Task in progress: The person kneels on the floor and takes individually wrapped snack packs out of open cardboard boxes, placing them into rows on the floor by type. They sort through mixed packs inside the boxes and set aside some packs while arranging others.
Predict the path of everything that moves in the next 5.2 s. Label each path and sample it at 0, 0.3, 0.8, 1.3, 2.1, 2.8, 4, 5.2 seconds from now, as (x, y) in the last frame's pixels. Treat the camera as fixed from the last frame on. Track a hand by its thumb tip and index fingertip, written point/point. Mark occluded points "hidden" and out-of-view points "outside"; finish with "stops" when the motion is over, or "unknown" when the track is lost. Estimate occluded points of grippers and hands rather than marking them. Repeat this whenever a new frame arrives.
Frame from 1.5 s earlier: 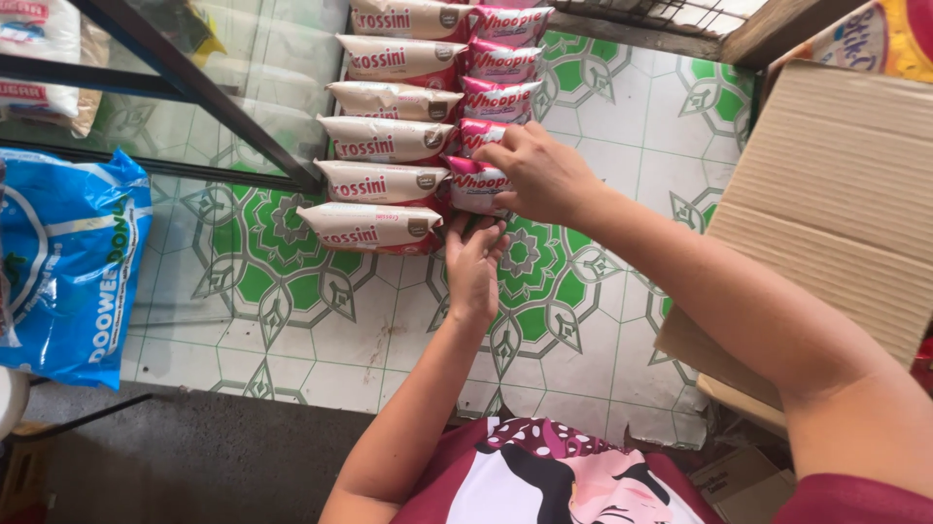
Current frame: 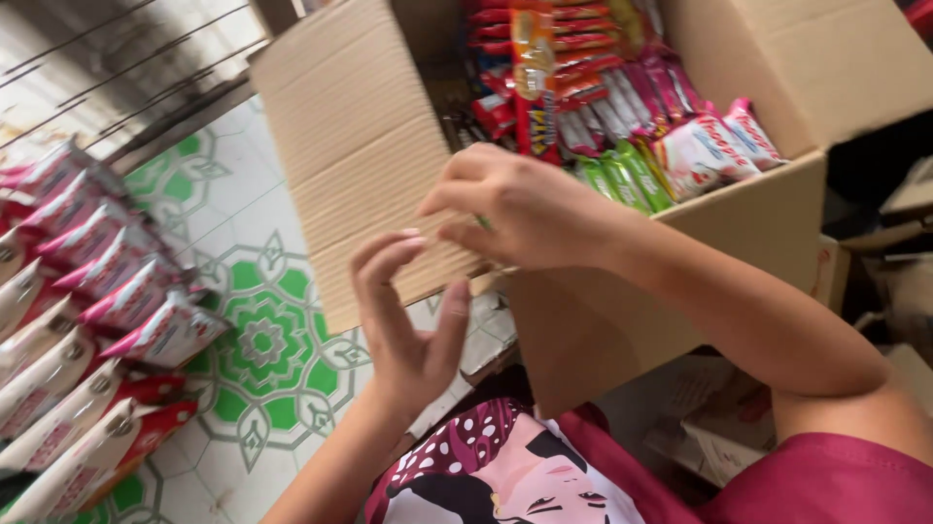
pink and white Whoopie pack: (703, 157) (703, 157) (695, 140) (725, 69) (619, 152) (640, 161) (741, 157) hidden
pink and white Whoopie pack: (749, 135) (749, 135) (749, 135) (749, 135) (712, 158) (794, 101) (814, 166) outside
left hand: (458, 283)/(416, 244) (627, 298)/(636, 255) (658, 292)/(671, 249) (669, 225)/(626, 109) (611, 192)/(595, 139) (630, 196)/(609, 153) (776, 236)/(713, 170) (911, 148)/(888, 125)
right hand: (443, 239)/(430, 215) (685, 89)/(672, 76) (704, 142)/(728, 99) (733, 108)/(753, 5) (695, 157)/(746, 140) (812, 125)/(822, 70) (868, 203)/(805, 128) outside

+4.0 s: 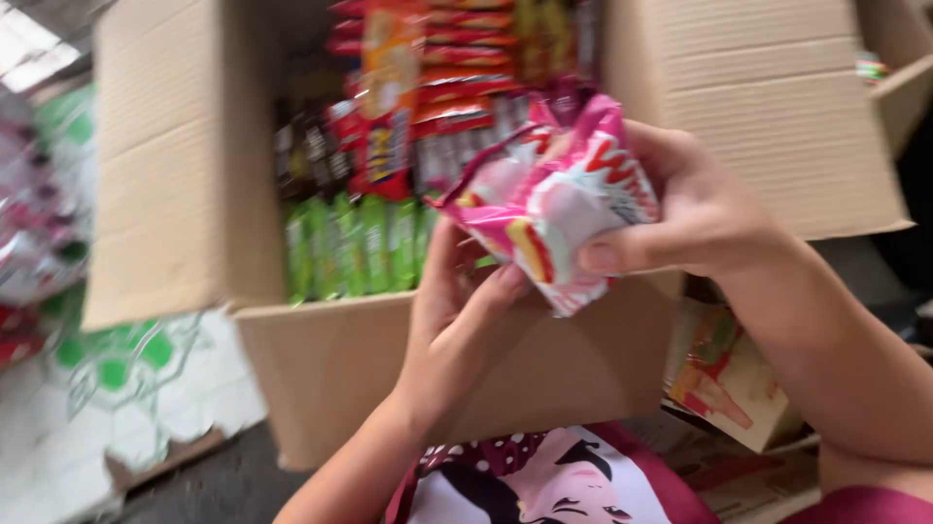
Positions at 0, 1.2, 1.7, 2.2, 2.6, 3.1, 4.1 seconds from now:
pink and white Whoopie pack: (580, 207) (836, 11) (810, 34) hidden hidden hidden hidden
large open cardboard box: (445, 189) (445, 189) (445, 189) (438, 207) (448, 189) (473, 170) (505, 180)
left hand: (513, 273)/(480, 192) (747, 210)/(730, 181) (727, 237)/(723, 188) (490, 350)/(407, 288) (359, 407)/(292, 340) (294, 350)/(295, 308) (290, 357)/(287, 319)
right hand: (601, 256)/(563, 163) (811, 42)/outside outside unknown

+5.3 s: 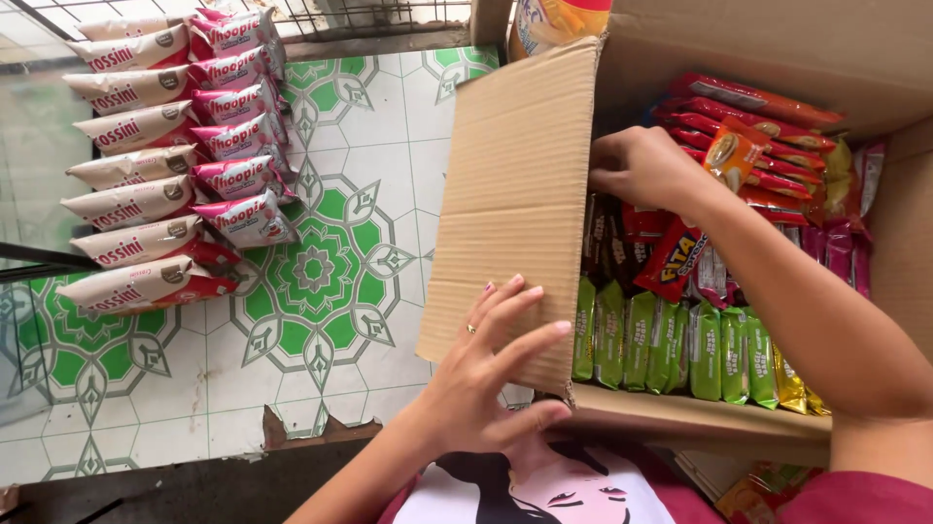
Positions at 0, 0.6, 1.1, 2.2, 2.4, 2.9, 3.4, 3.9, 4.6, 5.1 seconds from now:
brown Fudgee Barr pack: hidden (639, 153) (440, 225) (253, 305) (242, 311) (229, 317) (245, 291) (247, 261) stops
left hand: (563, 413)/(563, 327) (548, 315)/(520, 238) (440, 269)/(405, 237) (253, 337)/(225, 332) (261, 340)/(224, 333) (279, 335)/(244, 321) (285, 333)/(269, 324) (295, 338)/(289, 329) (315, 324)/(311, 312) (524, 369)/(517, 306)
right hand: (591, 175)/(587, 162) (702, 75)/(688, 65) (481, 159)/(485, 168) (250, 319)/(247, 294) (249, 321)/(243, 299) (242, 316)/(234, 298) (278, 291)/(284, 264) (287, 293)/(286, 266) (490, 199)/(486, 174) (718, 155)/(717, 141)

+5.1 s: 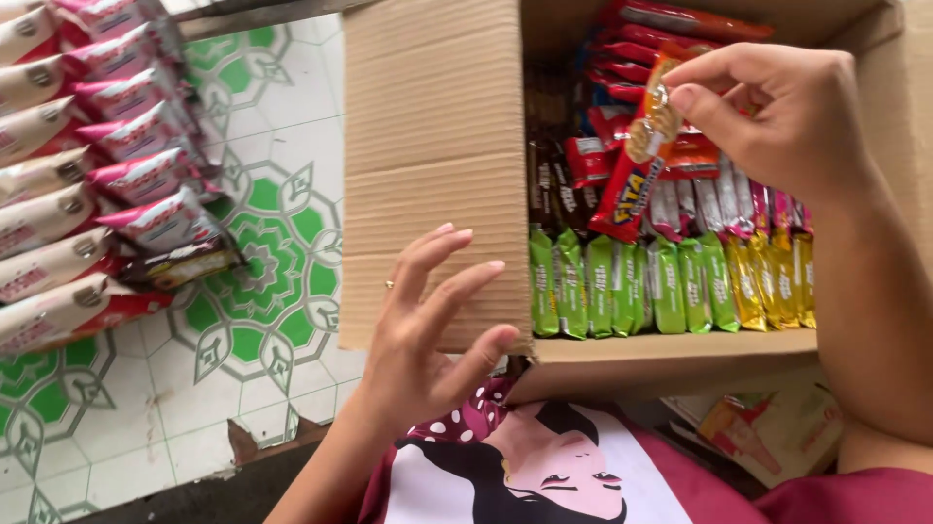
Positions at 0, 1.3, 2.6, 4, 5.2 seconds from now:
large open cardboard box: (663, 189) (648, 211) (645, 188) stops
brown Fudgee Barr pack: hidden (548, 164) (645, 146) (358, 155) (235, 30)
left hand: (508, 332)/(494, 269) (555, 313)/(567, 287) (595, 180)/(577, 117) (326, 178)/(306, 146) (327, 196)/(326, 189)
right hand: (677, 87)/(674, 73) (578, 182)/(566, 172) (723, 87)/(690, 100) (401, 171)/(375, 140) (255, 34)/(245, 8)

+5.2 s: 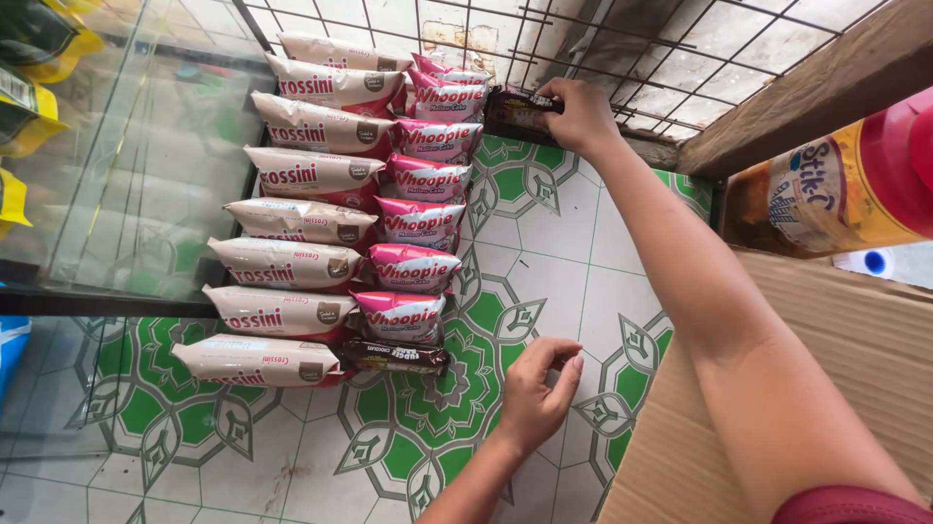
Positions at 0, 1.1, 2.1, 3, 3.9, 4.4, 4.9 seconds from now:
brown Fudgee Barr pack: (522, 111) (515, 86) stops
brown Fudgee Barr pack: hidden hidden hidden outside (674, 437) (539, 174) (505, 121)
left hand: (577, 357)/(576, 347) (620, 399)/(625, 379) outside outside (695, 499)/(674, 429) (522, 331)/(525, 302) (521, 334)/(529, 326)
right hand: (539, 120)/(542, 92) (792, 232)/(802, 202) (887, 459)/outside outside (737, 514)/(697, 388) (562, 195)/(553, 158) (526, 137)/(523, 106)

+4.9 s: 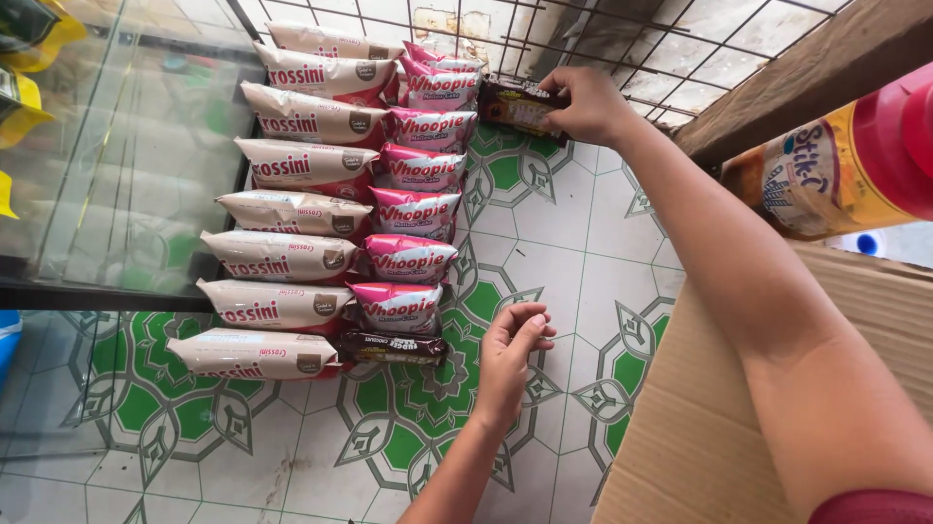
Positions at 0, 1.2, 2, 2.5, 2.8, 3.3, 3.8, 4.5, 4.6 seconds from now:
brown Fudgee Barr pack: (522, 111) (509, 71) stops
brown Fudgee Barr pack: hidden hidden hidden outside outside outside (540, 144) (496, 93) (503, 97)
left hand: (538, 317)/(545, 310) outside outside outside outside (771, 508)/(747, 435) (532, 258)/(531, 234) (518, 280)/(523, 271) (522, 285)/(527, 277)
right hand: (543, 126)/(540, 96) outside (879, 425)/(901, 415) (921, 477)/outside outside (827, 501)/(789, 369) (550, 154)/(546, 115) (517, 100)/(519, 68) (521, 103)/(525, 68)

